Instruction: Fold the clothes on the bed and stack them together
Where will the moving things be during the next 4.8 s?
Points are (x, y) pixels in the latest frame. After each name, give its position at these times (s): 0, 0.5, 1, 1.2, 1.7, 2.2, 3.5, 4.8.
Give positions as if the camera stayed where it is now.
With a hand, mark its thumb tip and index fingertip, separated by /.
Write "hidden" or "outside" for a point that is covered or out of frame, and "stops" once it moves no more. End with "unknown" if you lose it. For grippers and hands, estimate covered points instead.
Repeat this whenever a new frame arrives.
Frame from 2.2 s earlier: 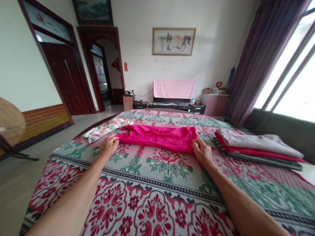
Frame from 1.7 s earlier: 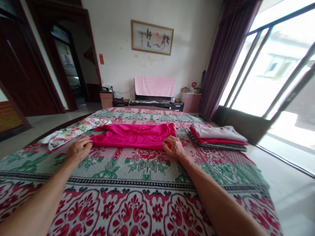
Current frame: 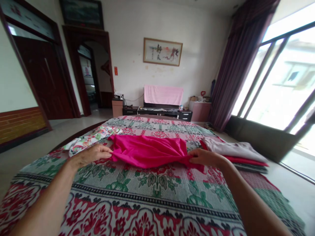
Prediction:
bright pink T-shirt: (150, 151) (153, 127) (155, 110) (152, 128) (149, 133) (149, 141) (150, 139) (147, 138)

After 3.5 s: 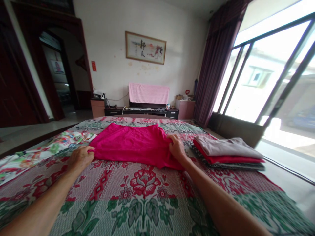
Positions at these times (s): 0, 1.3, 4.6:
bright pink T-shirt: (134, 144) (130, 144) (137, 152)
left hand: (91, 152)/(94, 150) (91, 152)/(94, 150) (84, 152)/(78, 157)
right hand: (172, 144)/(166, 139) (153, 157)/(148, 158) (179, 138)/(180, 142)

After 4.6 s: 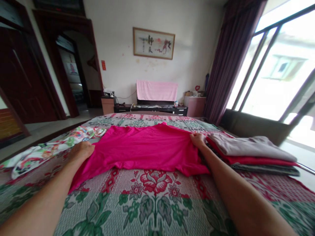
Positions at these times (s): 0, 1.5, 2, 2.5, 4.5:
bright pink T-shirt: (147, 148) (143, 147) (145, 147) (146, 148) (154, 150)
left hand: (96, 146)/(91, 150) (136, 154)/(138, 152) (137, 157)/(139, 157) (137, 157)/(139, 157) (74, 174)/(72, 175)
right hand: (191, 135)/(191, 139) (200, 151)/(199, 152) unknown

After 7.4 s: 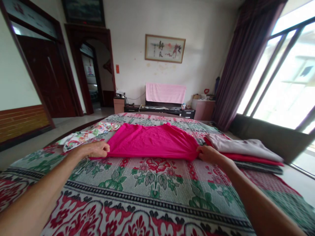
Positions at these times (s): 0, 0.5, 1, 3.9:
left hand: (102, 155)/(104, 156) (113, 139)/(113, 139) (114, 138)/(109, 141) (116, 135)/(117, 132)

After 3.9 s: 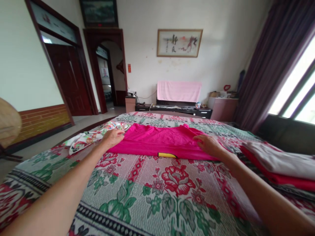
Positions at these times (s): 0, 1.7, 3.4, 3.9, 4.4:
left hand: (125, 137)/(126, 134) (119, 149)/(126, 147) unknown
right hand: (199, 141)/(194, 140) (207, 158)/(205, 160) (227, 161)/(222, 163) (221, 159)/(224, 162) (215, 147)/(219, 156)

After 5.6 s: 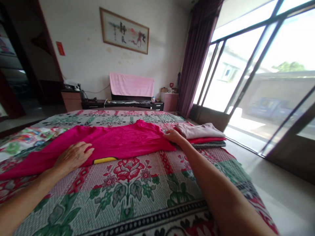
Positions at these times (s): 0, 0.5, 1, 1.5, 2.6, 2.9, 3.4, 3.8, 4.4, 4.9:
left hand: (92, 150)/(91, 146) (92, 150)/(91, 146) (92, 150)/(92, 146) (92, 149)/(92, 146) (95, 148)/(95, 144) (138, 151)/(138, 147) (143, 151)/(144, 153) (133, 142)/(133, 141) (129, 141)/(129, 143) (130, 142)/(130, 144)
right hand: (164, 136)/(165, 137) (166, 137)/(166, 133) (161, 136)/(159, 135) (144, 137)/(142, 137) (171, 138)/(167, 137) (169, 145)/(167, 142) (169, 142)/(166, 138) (169, 144)/(166, 141) (169, 143)/(165, 139) (170, 146)/(166, 144)

